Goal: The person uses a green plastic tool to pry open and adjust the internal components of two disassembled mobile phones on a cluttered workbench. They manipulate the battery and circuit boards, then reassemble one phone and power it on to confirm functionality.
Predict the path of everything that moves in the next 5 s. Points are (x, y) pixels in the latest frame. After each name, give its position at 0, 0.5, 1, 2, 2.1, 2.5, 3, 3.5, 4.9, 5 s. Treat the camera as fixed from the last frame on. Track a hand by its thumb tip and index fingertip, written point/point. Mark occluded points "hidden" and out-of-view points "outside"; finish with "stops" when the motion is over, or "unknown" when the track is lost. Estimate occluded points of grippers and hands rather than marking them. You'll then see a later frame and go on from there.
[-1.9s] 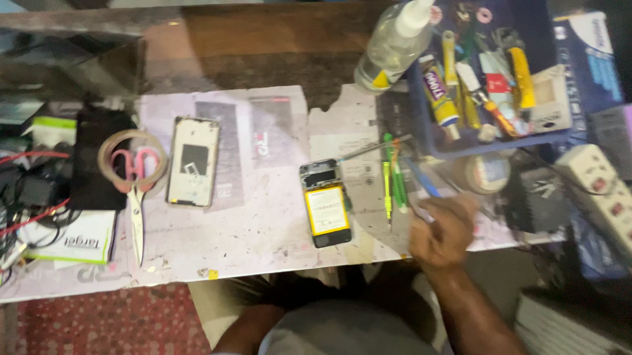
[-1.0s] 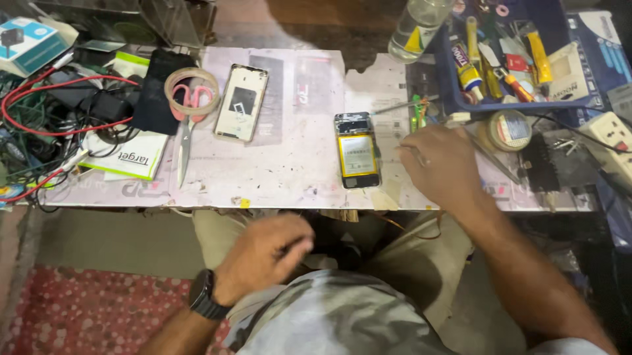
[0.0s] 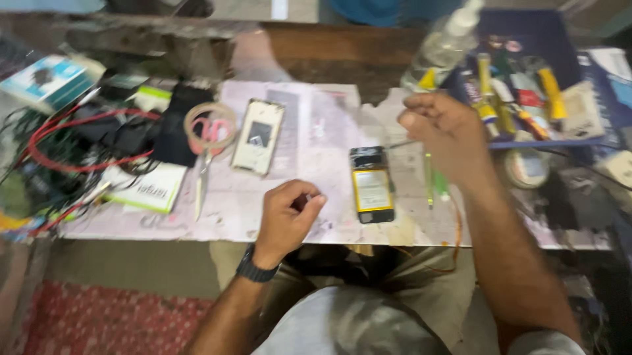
slim metal tweezers: (399, 145) (399, 145) (399, 145) (399, 145) (399, 145) (409, 130) hidden hidden hidden hidden
left hand: (322, 198)/(317, 199) (281, 177)/(264, 153) (277, 167)/(246, 137) (268, 168)/(243, 149) (277, 171)/(256, 153) (297, 177)/(286, 165) stops
right hand: (407, 119)/(405, 106) (358, 176)/(372, 140) (353, 195)/(382, 143) (391, 161)/(400, 138) (403, 147)/(402, 130) (421, 137)/(408, 128) (418, 173)/(418, 148) (353, 188)/(388, 144) (387, 148)/(388, 147) (391, 145)/(389, 143)

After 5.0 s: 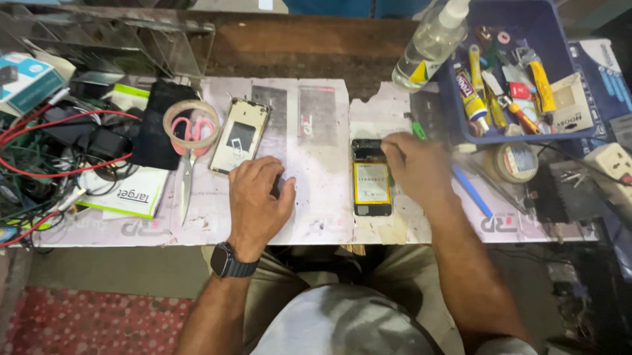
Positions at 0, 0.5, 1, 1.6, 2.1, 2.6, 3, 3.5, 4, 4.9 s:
opened phone with yellow-edged battery: (371, 177) (371, 177) (371, 177) (356, 176) stops
right hand: (385, 145)/(384, 143) (404, 159)/(404, 145) (383, 178)/(384, 159) (370, 178)/(369, 165) (366, 173)/(371, 163) (385, 154)/(386, 151) (392, 151)/(393, 150) (384, 157)/(384, 154) stops

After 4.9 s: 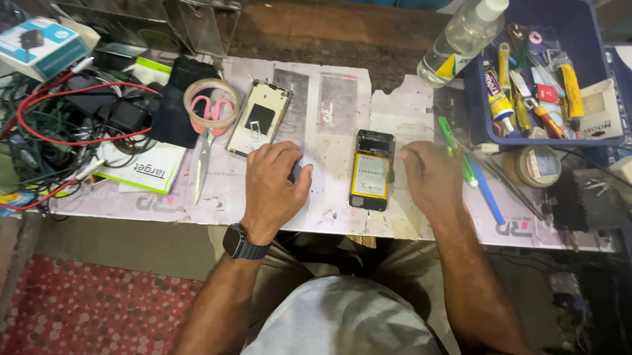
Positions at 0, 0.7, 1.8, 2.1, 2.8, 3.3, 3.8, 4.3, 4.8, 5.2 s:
opened phone with yellow-edged battery: (371, 170) (371, 170) (371, 170) (371, 170) (371, 170) (371, 170) (371, 170) (384, 173) (391, 165) (386, 169)
green plastic blade tool: (455, 148) (455, 148) (455, 148) (455, 148) (447, 121) (443, 123) (514, 114) (447, 179) (456, 170) (452, 181)
left hand: (309, 169)/(301, 156) (309, 168)/(302, 157) (311, 167)/(303, 155) (310, 167)/(304, 156) (310, 168)/(302, 156) (312, 167)/(305, 156) (314, 168)/(307, 154) (397, 186)/(364, 151) (404, 182)/(367, 134) (394, 177)/(374, 160)
right hand: (406, 154)/(406, 151) (391, 171)/(389, 152) (451, 174)/(454, 163) (462, 166)/(466, 157) (445, 134)/(450, 144) (435, 130)/(443, 119) (517, 98)/(517, 86) (445, 161)/(441, 141) (453, 158)/(445, 141) (445, 169)/(438, 148)

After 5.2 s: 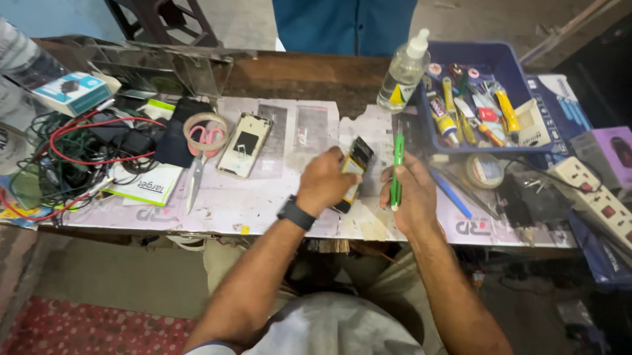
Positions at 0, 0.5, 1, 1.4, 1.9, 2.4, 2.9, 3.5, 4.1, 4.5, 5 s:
opened phone with yellow-edged battery: (354, 174) (324, 167) (319, 168) (317, 169) (316, 167) (329, 172) (340, 166) (347, 156) stops
green plastic blade tool: (397, 171) (401, 200) (399, 221) (389, 229) (382, 244) (394, 215) (401, 194) (401, 176) (397, 175) stops
left hand: (358, 179)/(341, 165) (317, 154)/(337, 151) (296, 153)/(334, 156) (292, 151)/(334, 154) (287, 145)/(332, 147) (303, 150)/(347, 158) (325, 141)/(355, 155) (338, 130)/(362, 143) (349, 144)/(359, 143) stops
right hand: (400, 168)/(394, 152) (409, 196)/(398, 174) (390, 226)/(383, 213) (370, 226)/(373, 213) (361, 236)/(363, 227) (370, 217)/(367, 208) (381, 202)/(375, 191) (384, 183)/(381, 176) stops

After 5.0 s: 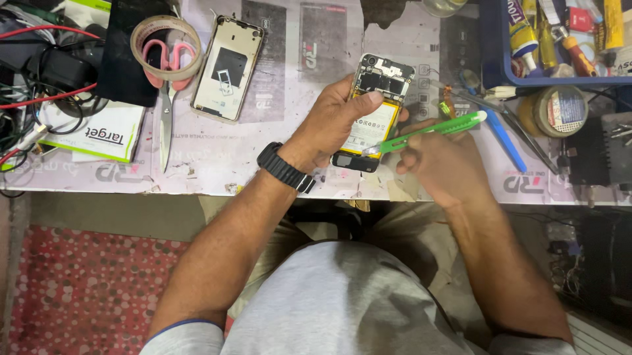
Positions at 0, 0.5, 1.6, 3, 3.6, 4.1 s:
green plastic blade tool: (432, 132) (431, 131) (496, 151) (438, 112) stops
yellow-green precision screwdriver: (445, 108) (445, 108) (445, 108) (460, 124) (462, 90) hidden
left hand: (379, 94)/(392, 89) (378, 93)/(389, 89) (374, 87)/(387, 82) (357, 110)/(337, 83) (356, 163)/(373, 124) (354, 159)/(370, 119)
right hand: (417, 138)/(413, 133) (417, 139)/(413, 133) (459, 150)/(464, 135) (470, 115)/(465, 109) (467, 110)/(476, 98) (546, 130)/(572, 129)

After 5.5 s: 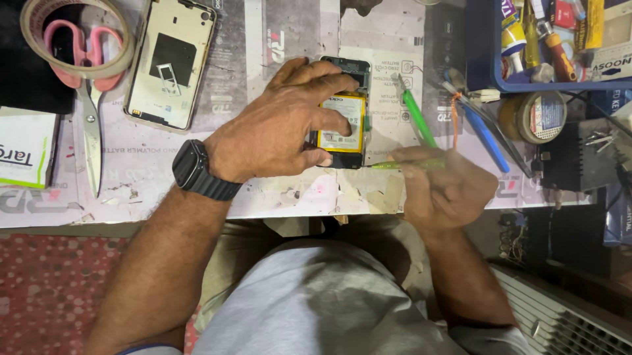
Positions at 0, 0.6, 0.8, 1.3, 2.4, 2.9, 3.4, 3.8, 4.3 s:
yellow-green precision screwdriver: (407, 165) (381, 175) stops
right hand: (407, 159)/(404, 153) (389, 173)/(399, 166) (405, 177)/(409, 171) (397, 178)/(398, 168) (392, 172)/(390, 164) (393, 174)/(391, 164) (394, 173)/(391, 165) (392, 175)/(394, 163) (395, 176)/(396, 163)

